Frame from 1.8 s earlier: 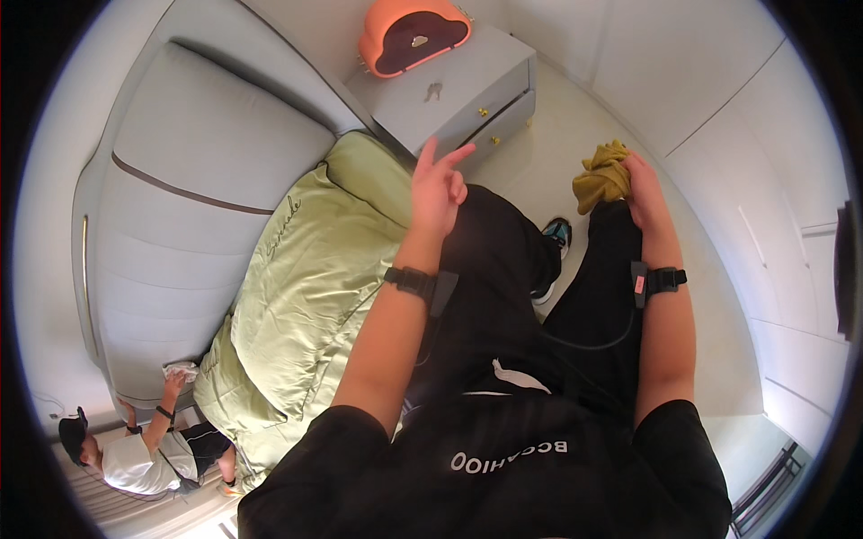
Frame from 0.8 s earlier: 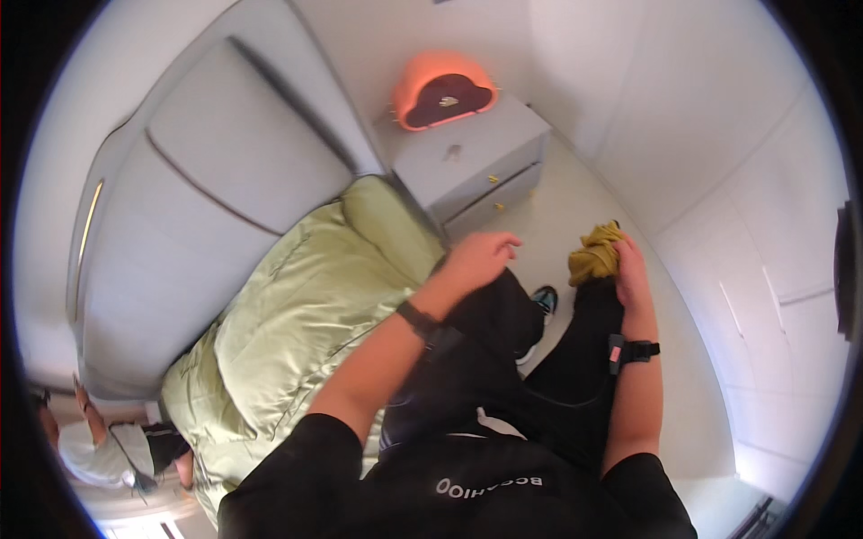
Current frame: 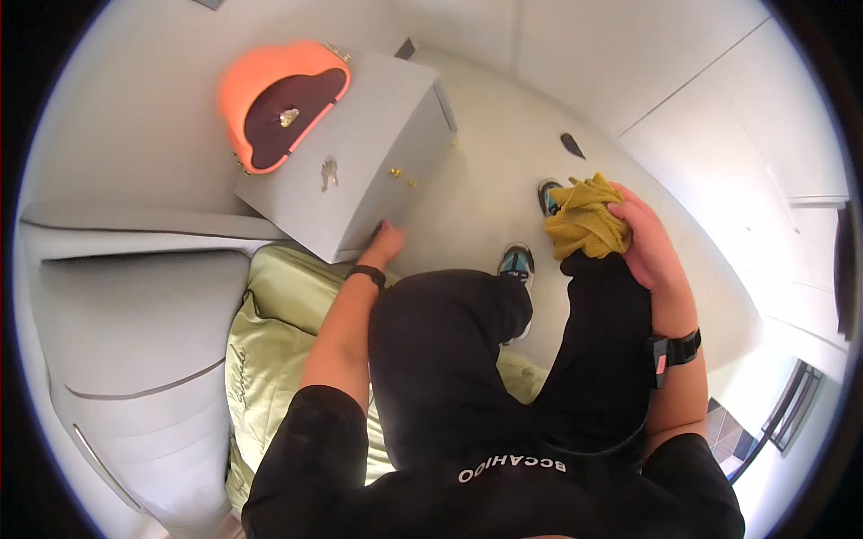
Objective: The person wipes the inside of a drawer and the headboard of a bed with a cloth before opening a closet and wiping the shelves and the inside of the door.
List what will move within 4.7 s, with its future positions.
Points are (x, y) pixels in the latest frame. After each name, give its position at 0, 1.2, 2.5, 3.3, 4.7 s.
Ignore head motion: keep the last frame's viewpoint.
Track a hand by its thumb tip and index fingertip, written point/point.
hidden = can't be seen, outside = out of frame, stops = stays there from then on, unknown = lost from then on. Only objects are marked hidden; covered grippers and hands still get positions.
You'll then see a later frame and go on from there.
yellow cleaning cloth: (587, 217) (581, 229) (576, 230) (591, 229) (540, 360)
left hand: (400, 225)/(387, 219) (374, 278)/(379, 248) (441, 251)/(440, 242) (444, 255)/(441, 249) (542, 425)/(527, 398)
right hand: (613, 202)/(591, 181) (607, 196)/(588, 178) (595, 200)/(574, 181) (607, 199)/(599, 170) (576, 315)/(527, 311)

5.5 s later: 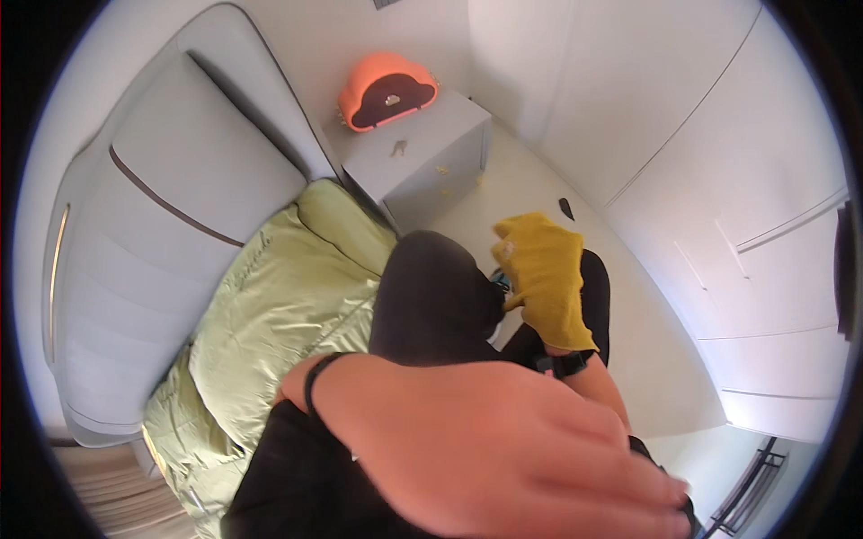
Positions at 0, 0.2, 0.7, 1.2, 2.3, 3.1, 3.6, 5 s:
yellow cleaning cloth: (546, 274) (549, 281) (511, 280) (554, 267) (499, 104) (253, 21) (291, 80) (314, 130)
left hand: (572, 504)/(624, 499) outside/(663, 527) (537, 536)/(626, 506) (455, 242)/(464, 228) (419, 218)/(427, 210) (221, 12)/(226, 10) (215, 7)/(218, 16) (203, 7)/(198, 27)
right hand: (523, 248)/(515, 236) (519, 259)/(515, 242) (504, 265)/(504, 239) (503, 279)/(519, 232) (475, 111)/(476, 102) (236, 24)/(227, 35) (283, 76)/(289, 75) (324, 123)/(325, 118)

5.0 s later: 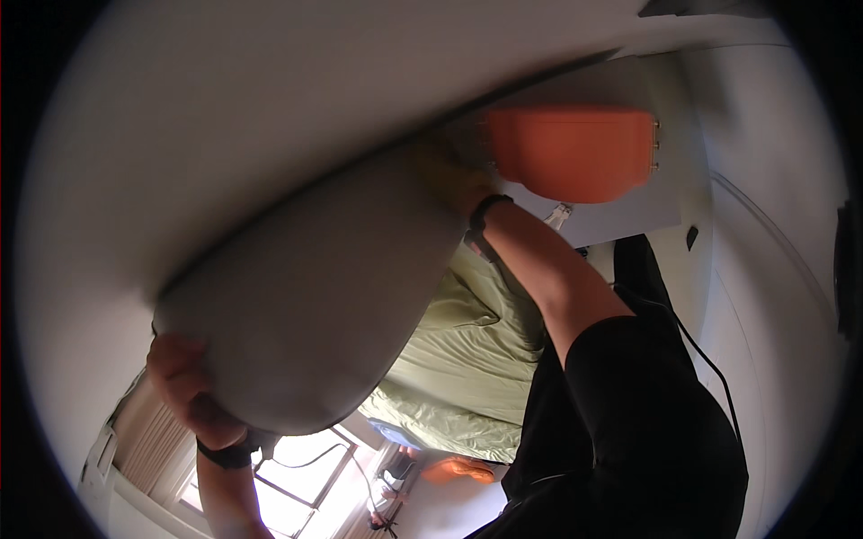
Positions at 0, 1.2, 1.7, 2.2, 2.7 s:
yellow cleaning cloth: (442, 172) outside outside outside outside
left hand: (207, 410)/(208, 366) (310, 346)/(285, 335) (301, 308)/(275, 305) (424, 246)/(404, 204) unknown
right hand: (457, 151)/(459, 142) outside unknown

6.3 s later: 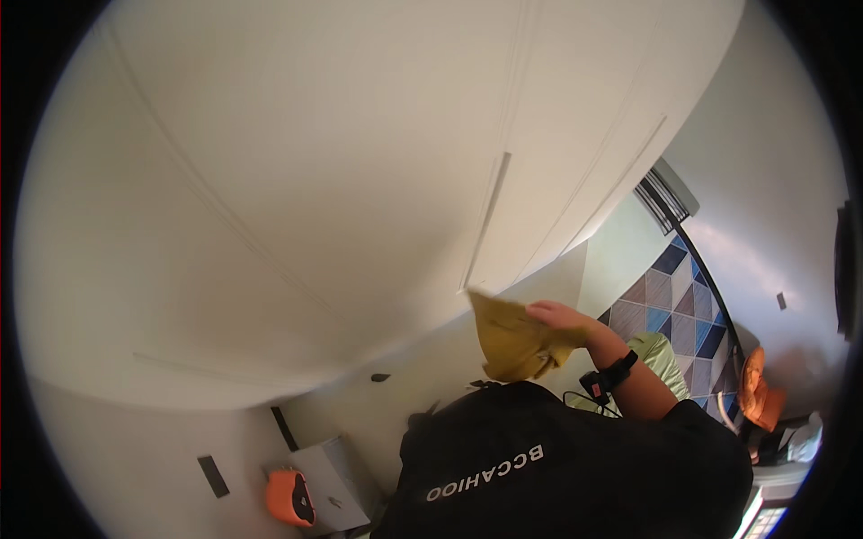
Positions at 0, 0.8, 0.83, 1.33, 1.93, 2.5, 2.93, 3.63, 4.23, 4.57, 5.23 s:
yellow cleaning cloth: (519, 338) (562, 356) (571, 363) (583, 363) (608, 400) (622, 411) (632, 388) (606, 252) (642, 277) (643, 280) (645, 284)
white right-hinged closet door: (573, 121) (573, 121) (573, 121) (573, 121) (573, 121) (498, 127) (520, 110) (541, 56) (645, 85) (619, 74) (658, 132)
white left-hinged closet door: (364, 148) (364, 148) (364, 148) (364, 148) (364, 148) (364, 148) (364, 148) (364, 148) (352, 124) (276, 147) (286, 213)
left hand: (408, 476)/(405, 478) (449, 503)/(455, 505) (448, 504)/(454, 506) (436, 496)/(440, 500) (438, 296)/(436, 293) (478, 240)/(465, 229) (477, 256)/(471, 247) (558, 315)/(551, 298) (470, 217)/(460, 206) (446, 216)/(439, 206) (476, 360)/(470, 361)
right hand: (531, 302)/(520, 306) (571, 336)/(579, 337) (576, 341)/(583, 343) (597, 339)/(595, 345) (611, 370)/(608, 374) (634, 390)/(630, 395) (635, 371)/(632, 375) (609, 240)/(601, 236) (644, 286)/(640, 240) (605, 257)/(630, 203) (642, 258)/(638, 247)

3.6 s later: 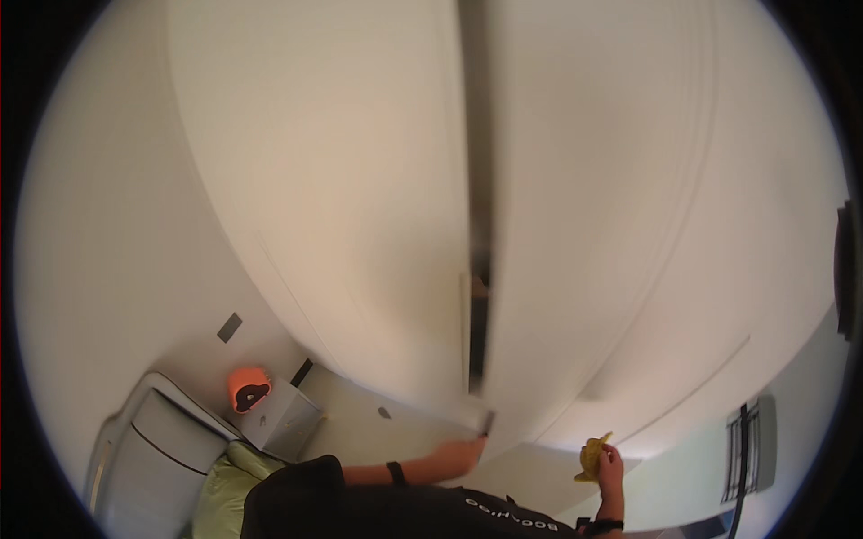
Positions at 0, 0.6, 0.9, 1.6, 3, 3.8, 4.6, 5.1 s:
yellow cleaning cloth: (591, 458) (526, 472) (533, 479) (546, 492) (600, 510) (551, 494) (506, 489) (620, 537)
white right-hinged closet door: (587, 216) (678, 269) (645, 248) (690, 342) (685, 357) (657, 373) (551, 140) (551, 140)
white left-hinged closet door: (378, 209) (361, 213) (342, 206) (305, 233) (249, 281) (274, 287) (313, 162) hidden
left hand: (471, 454)/(481, 440) (477, 334)/(478, 323) (471, 326)/(475, 317) (385, 416)/(382, 413) (226, 337)/(232, 336) (244, 350)/(230, 348) (390, 388)/(368, 354) (522, 459)/(525, 442)
right hand: (602, 448)/(601, 440) (512, 476)/(563, 442) (499, 418)/(557, 389) (565, 466)/(575, 455) (672, 492)/(688, 475) (615, 490)/(644, 479) (524, 458)/(523, 453) (642, 522)/(645, 513)

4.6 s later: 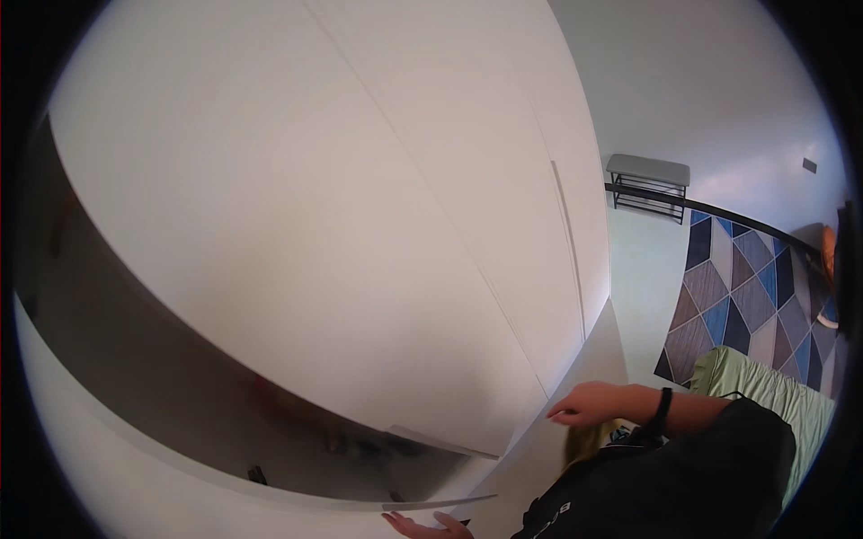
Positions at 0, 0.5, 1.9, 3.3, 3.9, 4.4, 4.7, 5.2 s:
yellow cleaning cloth: (583, 441) (676, 341) (709, 283) (600, 256) (572, 288) (615, 282) (638, 281) (638, 181)
white closet door with gold inner strip: (479, 175) (479, 175) (550, 113) (564, 222) (599, 195) (660, 69) stops
plain white closet door: (573, 168) (573, 168) (573, 168) (499, 109) (460, 113) (491, 103) (542, 96) (566, 81)
left hand: (435, 510)/(393, 514) (560, 417)/(545, 410) (588, 250)/(575, 250) (655, 395)/(647, 409) (611, 418)/(603, 429) (614, 196)/(590, 211) (616, 163)/(593, 172) (626, 166)/(615, 180)
right hand: (559, 418)/(554, 417) (671, 319)/(663, 314) (697, 264)/(697, 270) (579, 236)/(578, 247) (556, 268)/(554, 270) (603, 274)/(598, 278) (617, 273)/(618, 279) (627, 172)/(621, 172)

